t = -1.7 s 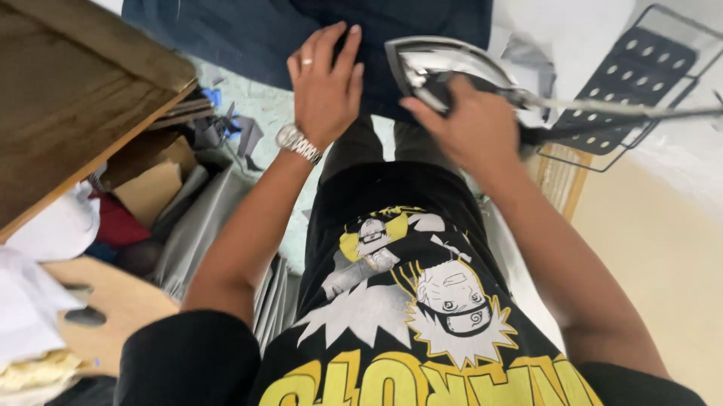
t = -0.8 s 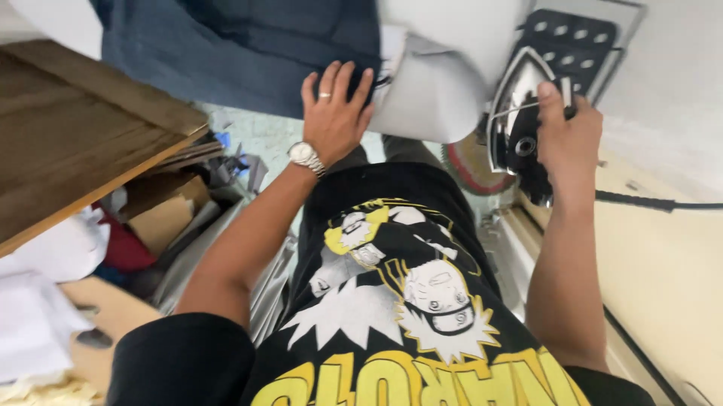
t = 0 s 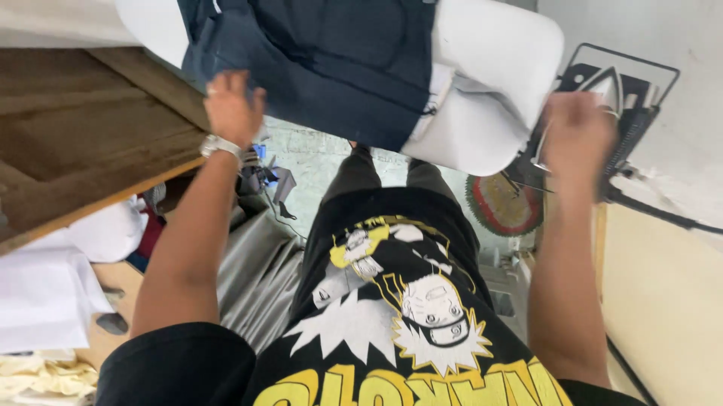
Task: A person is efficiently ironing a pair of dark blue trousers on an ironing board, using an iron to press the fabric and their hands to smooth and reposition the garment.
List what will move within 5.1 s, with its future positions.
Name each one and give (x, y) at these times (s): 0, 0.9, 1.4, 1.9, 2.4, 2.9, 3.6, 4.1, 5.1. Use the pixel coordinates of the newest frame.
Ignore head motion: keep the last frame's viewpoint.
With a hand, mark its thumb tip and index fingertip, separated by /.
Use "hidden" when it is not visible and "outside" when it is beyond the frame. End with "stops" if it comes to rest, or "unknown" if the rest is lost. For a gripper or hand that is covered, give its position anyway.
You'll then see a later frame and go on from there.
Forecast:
dark blue trousers: (316, 62) (389, 78) (382, 84) (378, 71) (373, 66) (378, 73) (358, 72) stops
left hand: (264, 91)/(251, 71) (322, 34)/(327, 11) unknown
right hand: (565, 96)/(566, 99) (499, 72)/(523, 65) (462, 102)/(477, 114) (411, 91)/(432, 86) (374, 89)/(387, 65) (425, 109)/(448, 84) (412, 109)/(433, 70) (403, 103)/(420, 64) (326, 63)/(322, 21)

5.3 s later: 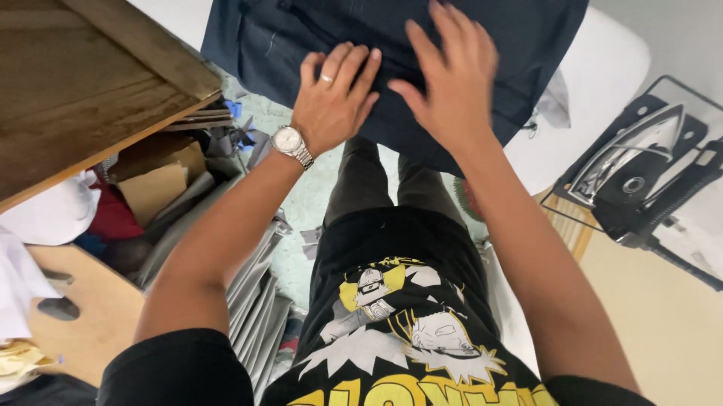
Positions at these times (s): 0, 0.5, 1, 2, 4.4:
steam iron: (633, 175) (630, 175) (597, 196) (493, 116) (403, 55)
left hand: (380, 89)/(379, 51) (398, 105)/(400, 67) (433, 121)/(438, 83) (415, 105)/(412, 64) (277, 14)/(291, 10)
right hand: (393, 79)/(418, 29) (682, 168)/(704, 182) (633, 190)/(634, 202) (446, 132)/(497, 124) (337, 75)/(396, 55)

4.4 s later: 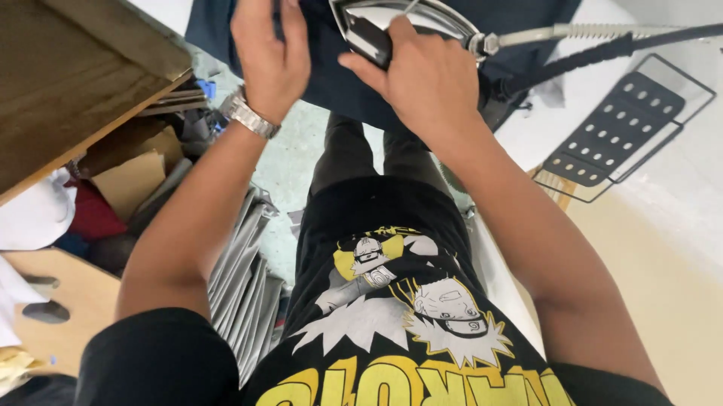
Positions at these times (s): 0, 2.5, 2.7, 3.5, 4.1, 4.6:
steam iron: (412, 39) (421, 52) (396, 25) (485, 99) (441, 65) (385, 8)
right hand: (344, 62)/(403, 38) (356, 68)/(412, 56) (319, 39)/(382, 32) (442, 115)/(484, 110) (385, 82)/(440, 77) outside

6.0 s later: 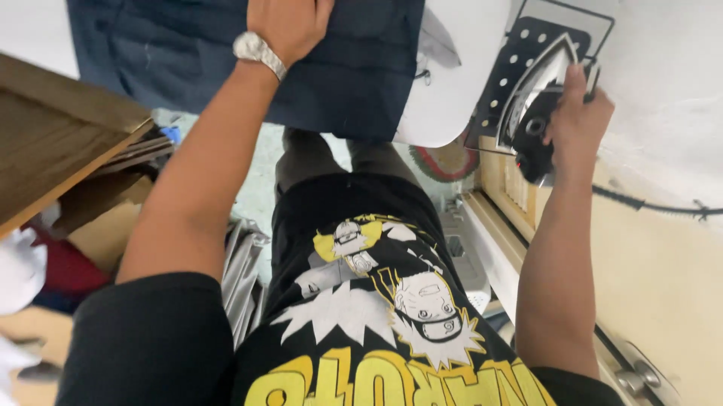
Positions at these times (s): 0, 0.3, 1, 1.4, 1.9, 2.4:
steam iron: (544, 111) (522, 96) hidden hidden hidden hidden
dark blue trousers: (260, 62) (260, 62) (351, 50) (339, 60) (310, 59) (310, 59)
right hand: (579, 63)/(591, 89) (566, 44)/(583, 62) (502, 51)/(507, 38) (331, 104)/(367, 71) (299, 90)/(316, 63) (307, 80)/(322, 50)

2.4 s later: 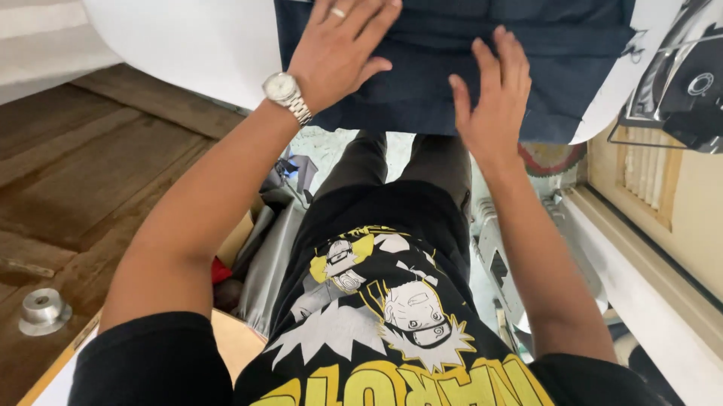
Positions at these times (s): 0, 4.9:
right hand: (444, 84)/(463, 51) (415, 70)/(474, 49)

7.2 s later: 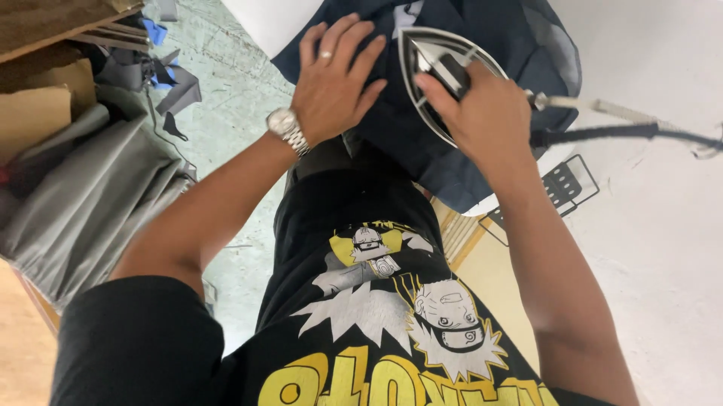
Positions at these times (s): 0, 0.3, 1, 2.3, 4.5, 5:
steam iron: (458, 85) (425, 61) (464, 108) (451, 82) (426, 60) (480, 138)
left hand: (388, 77)/(381, 38) (351, 76)/(343, 39) (369, 87)/(376, 52) (365, 77)/(354, 28) outside unknown
right hand: (420, 79)/(463, 90) (378, 53)/(422, 62) (435, 97)/(461, 102) (406, 69)/(452, 81) (352, 49)/(404, 61) (450, 147)/(476, 147)

